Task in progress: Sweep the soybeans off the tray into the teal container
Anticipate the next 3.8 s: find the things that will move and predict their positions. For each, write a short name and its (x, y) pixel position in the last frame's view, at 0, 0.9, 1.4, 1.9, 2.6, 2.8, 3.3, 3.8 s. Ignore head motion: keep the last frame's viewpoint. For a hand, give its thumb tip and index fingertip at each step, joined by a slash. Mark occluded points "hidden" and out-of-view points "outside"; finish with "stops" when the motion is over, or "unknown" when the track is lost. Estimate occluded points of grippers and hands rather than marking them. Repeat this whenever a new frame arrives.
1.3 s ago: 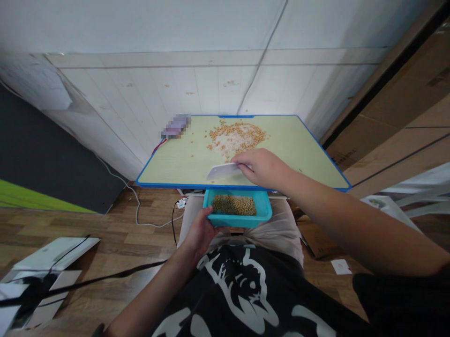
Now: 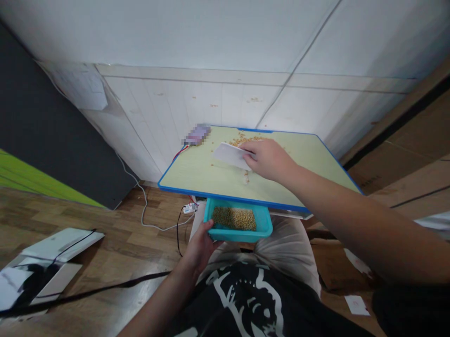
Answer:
teal plastic container: (238, 220) (228, 217) (228, 217) (226, 217) (229, 217) (230, 217) (232, 219) (239, 222)
white scraper card: (231, 156) (203, 161) (208, 179) (217, 194) (219, 190) (220, 196) (226, 191) (256, 178)
left hand: (213, 218)/(218, 213) (201, 218)/(207, 211) (202, 218)/(207, 210) (202, 217)/(208, 212) (206, 217)/(211, 211) (207, 218)/(211, 210) (209, 219)/(212, 211) (216, 218)/(219, 214)
right hand: (245, 156)/(237, 156) (214, 157)/(211, 161) (221, 175)/(219, 180) (233, 189)/(232, 195) (236, 185)/(229, 189) (235, 192)/(232, 196) (239, 187)/(235, 190) (275, 178)/(266, 177)

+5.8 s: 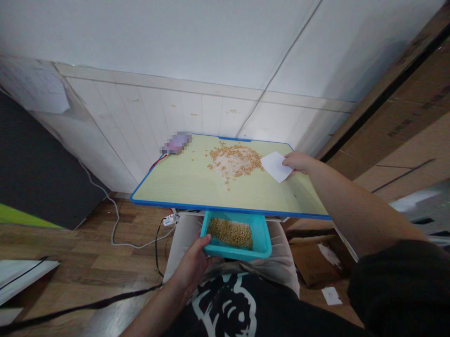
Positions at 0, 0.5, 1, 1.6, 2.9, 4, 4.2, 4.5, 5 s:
white scraper card: (277, 167) (274, 171) (272, 177) (270, 185) (261, 170) (231, 165) (224, 164) (193, 177) (202, 186)
left hand: (211, 233)/(215, 227) (214, 232)/(218, 224) (216, 231)/(220, 225) (215, 232)/(219, 225) (214, 233)/(217, 226) (200, 236)/(207, 226) (196, 236)/(206, 225) (195, 235)/(203, 225) unknown
right hand: (282, 167)/(278, 166) (279, 173)/(276, 169) (277, 180)/(275, 177) (274, 186)/(273, 185) (273, 169)/(266, 169) (244, 161)/(238, 164) (238, 160)/(232, 165) (208, 167)/(201, 174) (212, 178)/(207, 187)

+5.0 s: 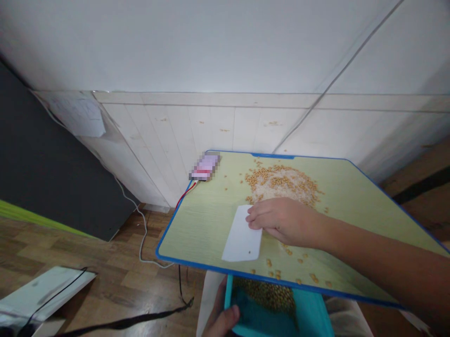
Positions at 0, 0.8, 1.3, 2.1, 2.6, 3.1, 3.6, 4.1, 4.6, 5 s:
teal plastic container: (283, 310) (286, 310) (292, 306) (298, 307) (292, 307) (287, 305) (288, 305) (293, 305) (297, 307) (298, 307)
white scraper card: (243, 234) (281, 248) (291, 248) (298, 211) (292, 206) (290, 208) (290, 215) (293, 218) (332, 198) (343, 222)
pile of soybeans: (283, 186) (283, 186) (283, 186) (279, 194) (277, 194) (279, 195) (281, 199) (285, 201) stops
right hand: (257, 223)/(249, 234) (298, 238)/(286, 248) (309, 240)/(297, 248) (327, 212)/(304, 204) (314, 206)/(303, 207) (310, 212)/(301, 214) (310, 220)/(300, 220) (313, 223)/(307, 227) (348, 204)/(338, 202) (362, 220)/(353, 222)

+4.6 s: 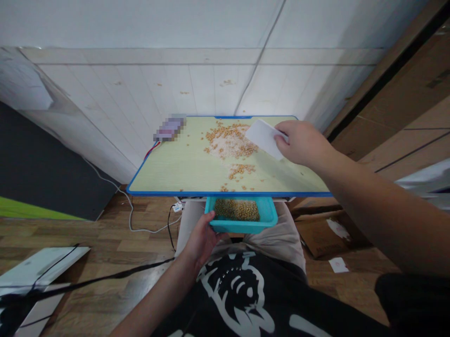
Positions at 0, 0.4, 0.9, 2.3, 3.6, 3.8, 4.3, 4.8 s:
white scraper card: (265, 139) (278, 159) (261, 167) (239, 161) (239, 168) (239, 170) (238, 173) (240, 176)
right hand: (273, 140)/(270, 142) (288, 154)/(285, 158) (266, 163)/(267, 167) (252, 158)/(249, 164) (253, 166)/(252, 172) (253, 167)/(252, 173) (253, 168)/(254, 176) (254, 173)/(253, 180)

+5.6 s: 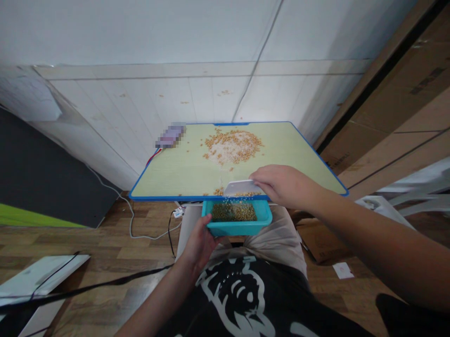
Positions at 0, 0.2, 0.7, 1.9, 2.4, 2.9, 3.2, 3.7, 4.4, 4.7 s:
white scraper card: (240, 188) (241, 188) (276, 163) (252, 181) (251, 184) (256, 180) (259, 178) (264, 169) (240, 162) (238, 165)
right hand: (254, 184)/(254, 190) (255, 182)/(254, 188) (282, 154)/(279, 160) (256, 176)/(256, 179) (255, 178)/(255, 181) (261, 173)/(256, 173) (263, 170)/(260, 162) (271, 162)/(272, 157) (246, 160)/(243, 156) (241, 159)/(236, 154)

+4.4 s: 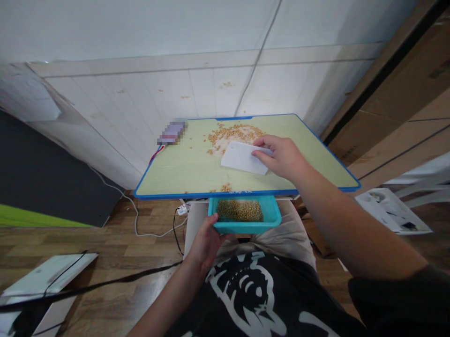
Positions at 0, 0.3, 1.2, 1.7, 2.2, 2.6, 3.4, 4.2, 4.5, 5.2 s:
teal plastic container: (244, 213) (240, 214) (235, 214) (236, 214) (236, 214) (229, 213) (228, 214) (215, 215) (211, 213) (219, 220)
white scraper card: (245, 157) (243, 160) (241, 175) (242, 176) (242, 163) (237, 163) (233, 180) (211, 177) (209, 182) (254, 161)
left hand: (219, 213)/(222, 206) (216, 214)/(218, 205) (209, 215)/(215, 207) (211, 214)/(216, 207) (211, 214)/(216, 207) (205, 215)/(210, 207) (203, 215)/(209, 207) (190, 220)/(197, 211) (185, 220)/(192, 212) (196, 237)/(201, 221)
right hand: (253, 155)/(249, 151) (247, 154)/(241, 149) (241, 167)/(234, 163) (243, 168)/(235, 164) (244, 155)/(240, 149) (238, 156)/(235, 151) (233, 171)/(227, 168) (216, 168)/(210, 163) (212, 172)/(205, 170) (260, 156)/(265, 153)

